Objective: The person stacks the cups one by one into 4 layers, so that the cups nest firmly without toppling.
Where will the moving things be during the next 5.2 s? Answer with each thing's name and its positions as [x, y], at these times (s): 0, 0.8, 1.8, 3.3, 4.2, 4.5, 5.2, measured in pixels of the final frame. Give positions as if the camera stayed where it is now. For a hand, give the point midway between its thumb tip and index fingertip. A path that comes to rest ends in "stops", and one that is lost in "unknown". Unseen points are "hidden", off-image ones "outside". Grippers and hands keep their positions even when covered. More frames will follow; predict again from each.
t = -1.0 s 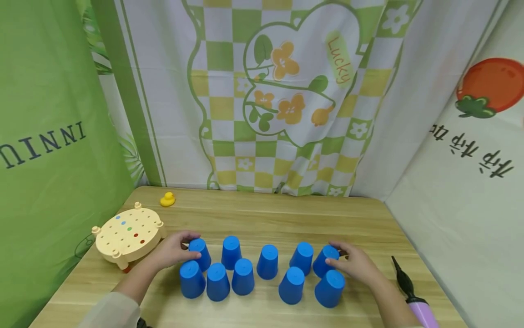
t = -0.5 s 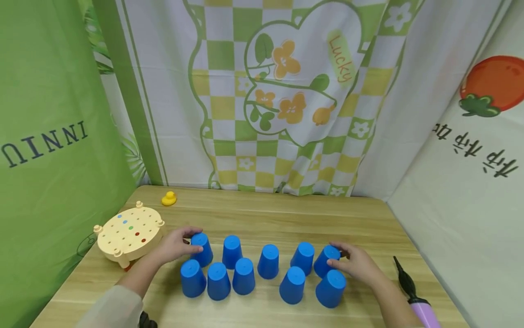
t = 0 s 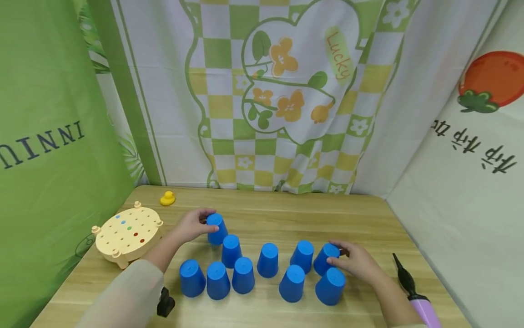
blue plastic cup: [216, 229] [246, 228] [251, 230] stops
blue plastic cup: [326, 258] [326, 259] [326, 259] [311, 220] [279, 222] [273, 226] [271, 232]
left hand: [222, 218] [251, 214] [256, 219] [239, 238] stops
right hand: [330, 250] [330, 250] [330, 250] [316, 211] [282, 212] [276, 215] [273, 222]

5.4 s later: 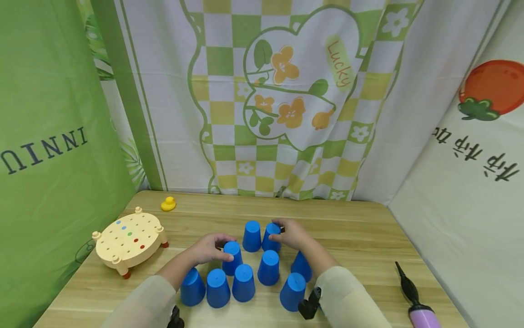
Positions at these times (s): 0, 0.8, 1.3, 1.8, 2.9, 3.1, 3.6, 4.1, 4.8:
blue plastic cup: [232, 257] [230, 246] [229, 237] [231, 236] stops
blue plastic cup: [331, 298] [331, 298] [331, 298] [331, 298] [331, 298] [332, 296] [335, 289] [336, 261] [321, 234]
left hand: [239, 247] [236, 234] [236, 226] [237, 224] [238, 225] [238, 225] [238, 226] [229, 225] [213, 237]
right hand: [274, 228] [293, 225] [311, 237] [322, 247] [334, 278] [335, 283] [339, 277] [340, 250] [324, 224]

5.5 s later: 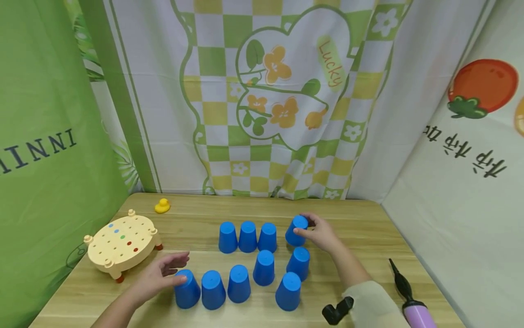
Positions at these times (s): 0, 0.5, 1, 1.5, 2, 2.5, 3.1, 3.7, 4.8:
blue plastic cup: [296, 231] [289, 237] [287, 240] stops
blue plastic cup: [187, 289] [186, 289] [187, 286] [187, 287] [185, 279] [196, 254] [218, 226] [231, 215] [237, 216]
left hand: [193, 262] [193, 273] [193, 271] [193, 273] [191, 264] [200, 240] [221, 215] [235, 204] [231, 208]
right hand: [300, 222] [293, 227] [291, 230] [295, 228] [304, 233] [305, 246] [304, 253] stops

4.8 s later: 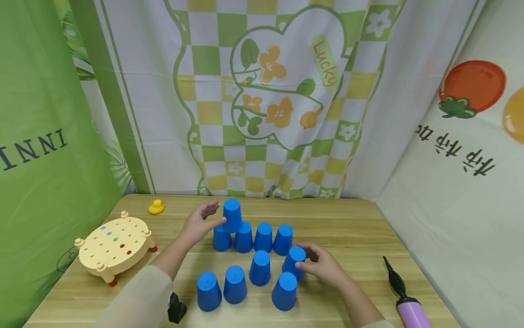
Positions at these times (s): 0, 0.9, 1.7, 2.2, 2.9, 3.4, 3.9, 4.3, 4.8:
blue plastic cup: [294, 261] [296, 247] [276, 224] [260, 218] [253, 217] stops
left hand: [227, 209] [213, 248] [214, 272] stops
right hand: [299, 252] [301, 236] [281, 213] [265, 208] [258, 206] [272, 213] [289, 242] [290, 268] [288, 278]

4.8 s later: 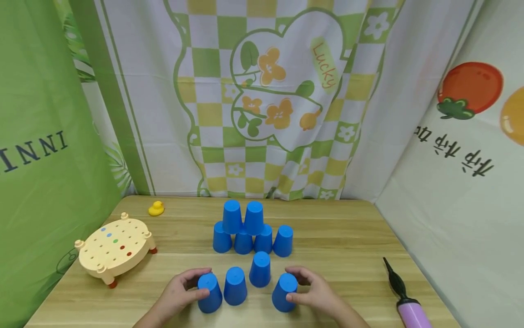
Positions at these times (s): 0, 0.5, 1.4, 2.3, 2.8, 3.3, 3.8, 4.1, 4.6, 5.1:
blue plastic cup: [285, 292] [289, 277] [284, 226] [275, 219] stops
blue plastic cup: [210, 292] [209, 293] [209, 293] [209, 293] [209, 292] [209, 293] [201, 260] [202, 244] [214, 218] [229, 198]
left hand: [215, 276] [215, 276] [215, 276] [215, 275] [214, 276] [214, 276] [205, 248] [206, 231] [219, 205] [232, 185]
right hand: [288, 279] [294, 264] [288, 215] [279, 207] [285, 209] [289, 226] [279, 245] [272, 253] [264, 259] [264, 259]

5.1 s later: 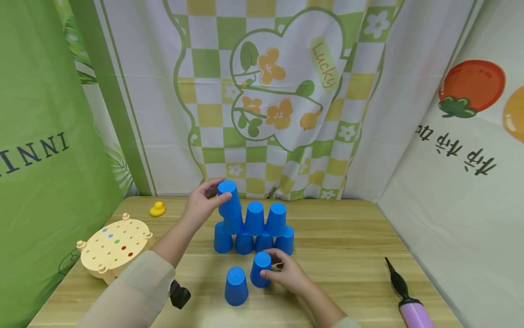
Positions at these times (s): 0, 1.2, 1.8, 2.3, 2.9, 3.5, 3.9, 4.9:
blue plastic cup: [229, 199] [245, 194] stops
blue plastic cup: [261, 270] [261, 270] [261, 270] [265, 270] [281, 248] [285, 219] [283, 205] [274, 194]
left hand: [232, 185] [247, 182] [247, 182] [235, 194] [218, 226] [235, 265] [240, 273] [241, 276]
right hand: [265, 259] [265, 260] [265, 261] [270, 257] [287, 238] [292, 209] [290, 195] [279, 184]

